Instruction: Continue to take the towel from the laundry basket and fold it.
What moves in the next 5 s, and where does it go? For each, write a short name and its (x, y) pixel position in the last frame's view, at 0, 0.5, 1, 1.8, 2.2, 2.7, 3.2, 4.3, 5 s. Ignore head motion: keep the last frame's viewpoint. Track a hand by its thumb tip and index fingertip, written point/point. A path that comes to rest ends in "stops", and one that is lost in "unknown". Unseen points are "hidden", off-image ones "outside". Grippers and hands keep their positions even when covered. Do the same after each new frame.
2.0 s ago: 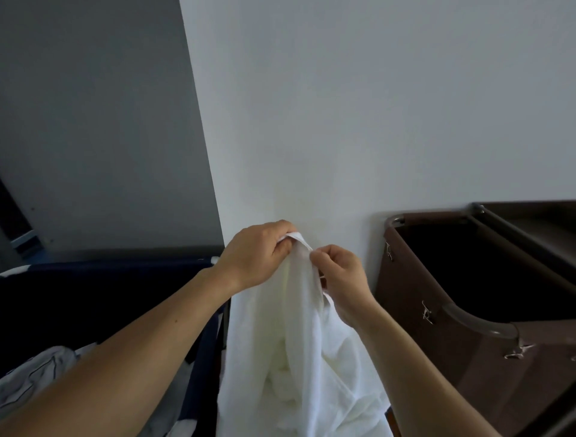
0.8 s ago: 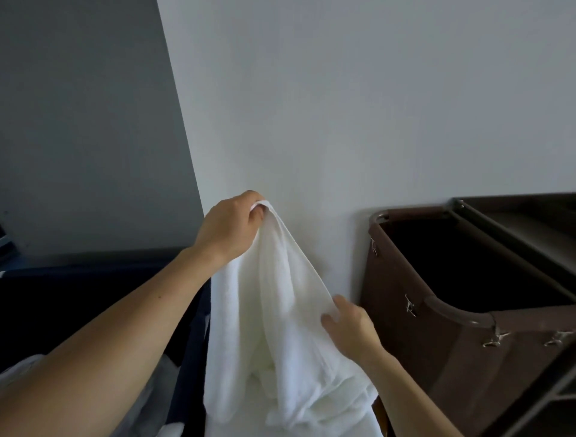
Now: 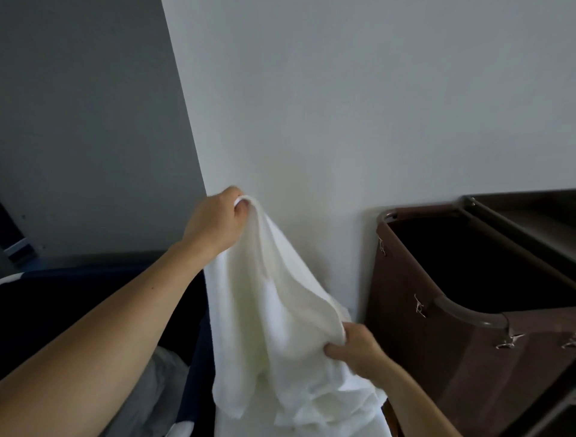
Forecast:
white towel: (284, 324) (321, 379) (297, 377) (275, 366) (274, 384) (279, 388) (273, 321) (281, 299) (291, 300)
left hand: (241, 198)/(241, 200) (336, 342)/(336, 310) (289, 328)/(297, 325) (249, 285)/(264, 302) (264, 311)/(285, 309) (267, 318)/(291, 321) (234, 256)/(241, 237) (232, 299)/(227, 312) (259, 296)/(257, 272)
right hand: (325, 352)/(325, 344) (317, 322)/(323, 309) (292, 323)/(304, 312) (263, 313)/(256, 296) (266, 316)/(271, 307) (270, 318)/(273, 301) (289, 149)/(293, 151) (330, 113)/(330, 117) (330, 114)/(330, 116)

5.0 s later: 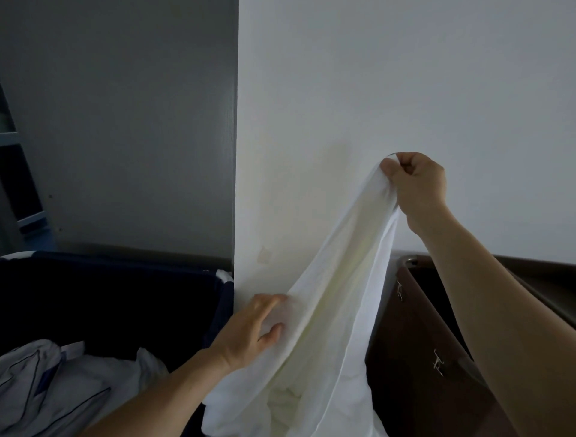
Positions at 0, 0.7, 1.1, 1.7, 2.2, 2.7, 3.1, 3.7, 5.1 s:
white towel: (320, 333) (324, 333) (319, 333) (307, 330) (324, 359) (326, 319) (315, 322) (313, 325) (315, 380)
left hand: (283, 322)/(283, 297) (301, 329)/(296, 328) (286, 314)/(286, 318) (253, 258)/(254, 255) (322, 268)/(318, 258) (263, 293)/(263, 269) (245, 307)/(240, 280) (237, 305)/(235, 300) (308, 290)/(307, 284)
right hand: (387, 160)/(387, 162) (388, 160)/(389, 162) (394, 163)/(395, 165) (405, 204)/(406, 199) (336, 254)/(338, 254) (394, 177)/(398, 174) (383, 186)/(386, 183) (388, 184)/(392, 184) (318, 288)/(320, 290)

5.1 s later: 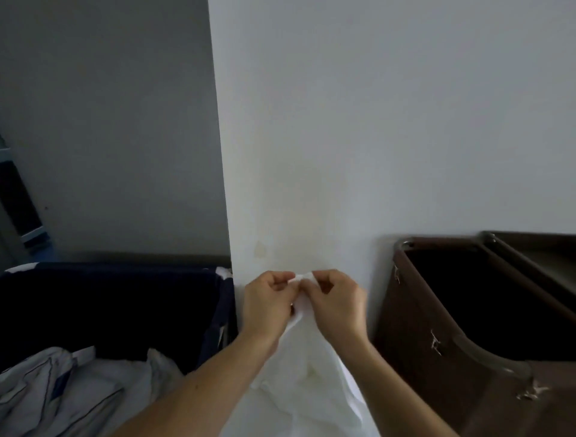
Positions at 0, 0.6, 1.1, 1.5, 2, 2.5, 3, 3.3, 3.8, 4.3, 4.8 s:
white towel: (306, 369) (319, 384) (312, 362) (303, 354) (293, 289) (279, 310) (277, 265) (270, 251) (297, 251) (301, 311) (304, 187)
left hand: (296, 281)/(294, 275) (307, 309)/(304, 288) (262, 291)/(272, 269) (254, 285)/(261, 281) (214, 135)/(219, 152) (210, 195)/(210, 197) (171, 142)/(175, 149) (173, 134)/(175, 143) (161, 68)/(165, 80) (194, 200)/(195, 206) (153, 18)/(154, 27)
right hand: (306, 278)/(308, 280) (323, 318)/(305, 310) (300, 332)/(266, 294) (274, 291)/(285, 285) (280, 245)/(291, 233) (342, 301)/(351, 293) (359, 170)/(380, 169) (365, 168)/(373, 153) (453, 48)/(454, 47) (400, 196)/(403, 197) (437, 36)/(442, 42)

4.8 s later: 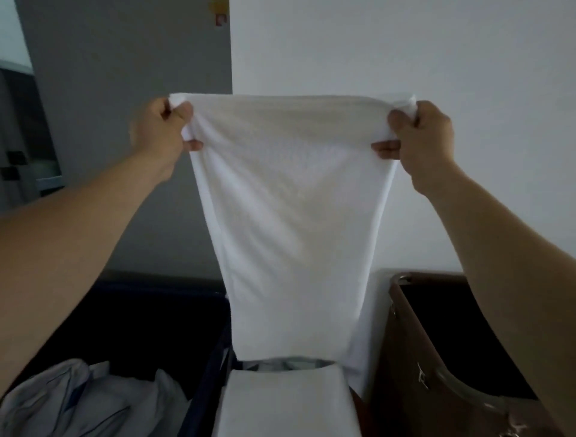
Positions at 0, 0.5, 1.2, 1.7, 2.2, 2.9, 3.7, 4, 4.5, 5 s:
white towel: (292, 225) (263, 382) outside outside (290, 436) outside outside outside (286, 347) outside
left hand: (188, 105)/(187, 111) (125, 265)/(135, 266) (200, 373)/(203, 378) (236, 387)/(235, 396) (242, 368)/(230, 364) outside outside outside (223, 337)/(221, 339) outside
right hand: (393, 117)/(395, 122) (412, 266)/(412, 271) (367, 380)/(372, 395) (349, 406)/(351, 414) (345, 384)/(351, 385) outside outside outside (353, 321)/(357, 330) outside

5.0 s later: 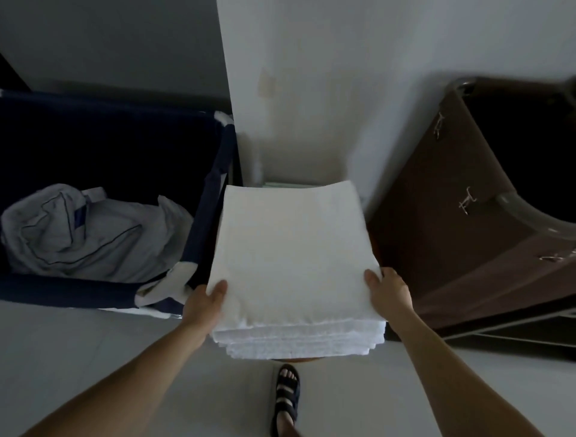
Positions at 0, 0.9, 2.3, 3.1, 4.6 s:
white towel: (293, 255) (302, 232) hidden hidden (405, 314)
white towel: (162, 239) (162, 239) (162, 239) (175, 246) (157, 101)
left hand: (224, 280)/(218, 288) (271, 285)/(257, 255) (127, 223)/(126, 212) (166, 244)/(166, 241) outside
right hand: (369, 271)/(377, 274) (324, 278)/(335, 251) (146, 238)/(166, 219) (169, 266)/(186, 254) (168, 23)/outside

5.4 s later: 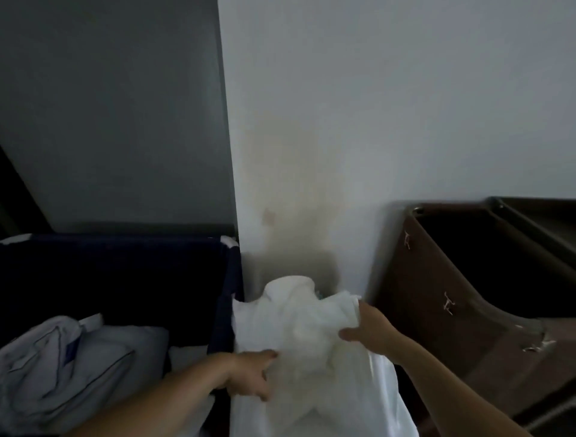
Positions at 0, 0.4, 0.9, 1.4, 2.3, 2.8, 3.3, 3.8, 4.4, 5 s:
white towel: (306, 347) (330, 323) (325, 335) (319, 364) (297, 359) (295, 361) (299, 378) (326, 384) (337, 387) (325, 285)
left hand: (274, 394)/(277, 357) (342, 287)/(333, 252) (325, 260)/(324, 258) (314, 312)/(307, 302) (222, 421)/(266, 390) (257, 426)/(268, 385) (283, 336)/(282, 341) (306, 318)/(304, 331) (331, 310)/(329, 305) (343, 136)/(340, 142)
right hand: (337, 338)/(345, 308) (344, 256)/(340, 256) (355, 259)/(354, 261) (327, 328)/(326, 319) (292, 352)/(297, 351) (303, 354)/(311, 357) (298, 331)/(315, 353) (315, 310)/(324, 333) (320, 297)/(318, 315) (355, 282)/(366, 267)

